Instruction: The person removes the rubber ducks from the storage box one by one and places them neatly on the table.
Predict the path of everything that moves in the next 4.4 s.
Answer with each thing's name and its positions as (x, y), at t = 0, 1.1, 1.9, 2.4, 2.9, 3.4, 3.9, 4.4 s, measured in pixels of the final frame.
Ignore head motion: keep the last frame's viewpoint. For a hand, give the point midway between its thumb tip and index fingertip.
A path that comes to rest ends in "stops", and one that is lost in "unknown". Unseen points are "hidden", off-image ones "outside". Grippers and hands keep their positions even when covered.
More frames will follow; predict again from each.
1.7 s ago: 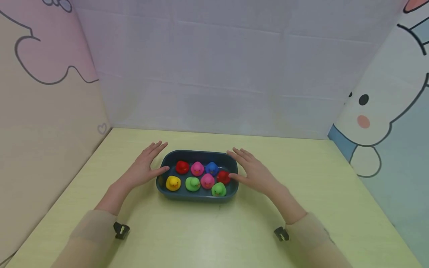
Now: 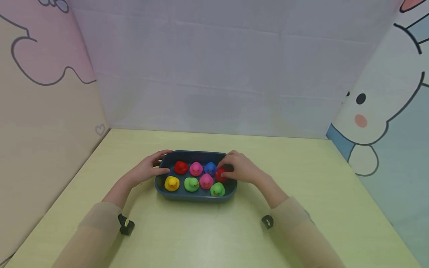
red rubber duck: (221, 175) (240, 155) (248, 149) stops
right hand: (219, 172) (240, 153) (249, 148) stops

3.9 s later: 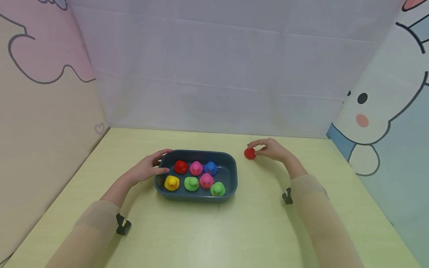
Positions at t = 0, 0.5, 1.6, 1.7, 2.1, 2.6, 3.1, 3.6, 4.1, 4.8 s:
green rubber duck: (218, 190) (218, 190) (218, 190) (218, 190) (218, 190) (218, 190) (217, 189) (216, 189) (216, 188) (220, 180)
right hand: (251, 150) (248, 150) (228, 168) (226, 170) (220, 177) (216, 185) (215, 188) (215, 190) (215, 187) (219, 180)

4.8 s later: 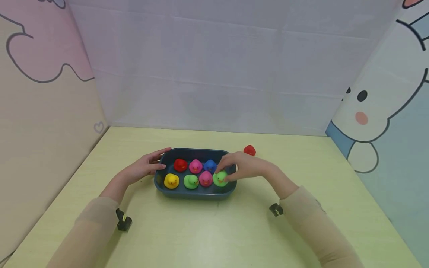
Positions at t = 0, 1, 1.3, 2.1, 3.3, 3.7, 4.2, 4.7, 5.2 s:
green rubber duck: (221, 179) (253, 156) (261, 151) (266, 147) (264, 151) stops
right hand: (219, 179) (253, 157) (261, 151) (267, 147) (266, 151) (266, 150) (266, 146) (264, 143) (257, 141)

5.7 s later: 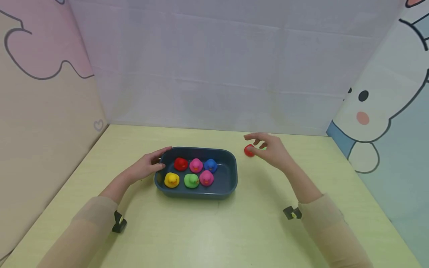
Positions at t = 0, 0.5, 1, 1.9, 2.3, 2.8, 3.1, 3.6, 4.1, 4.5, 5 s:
pink rubber duck: (206, 178) (206, 178) (206, 178) (206, 178) (206, 178) (206, 178) (206, 178) (208, 177) (216, 168) (224, 161) (238, 152)
right hand: (245, 143) (231, 152) (217, 163) (207, 174) (206, 176) (205, 177) (206, 177) (207, 176) (215, 167) (223, 160) (239, 151)

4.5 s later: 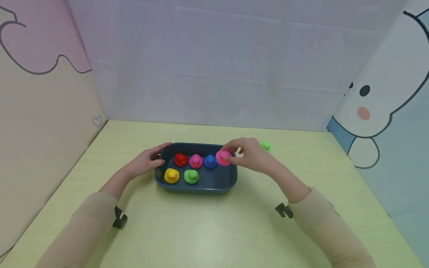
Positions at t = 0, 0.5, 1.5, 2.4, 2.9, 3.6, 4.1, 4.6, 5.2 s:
pink rubber duck: (223, 158) (238, 149) (270, 132) (281, 137) (280, 143) (279, 149) stops
right hand: (223, 156) (239, 148) (272, 131) (283, 136) (281, 142) (280, 146) (280, 147) (280, 144) (275, 140)

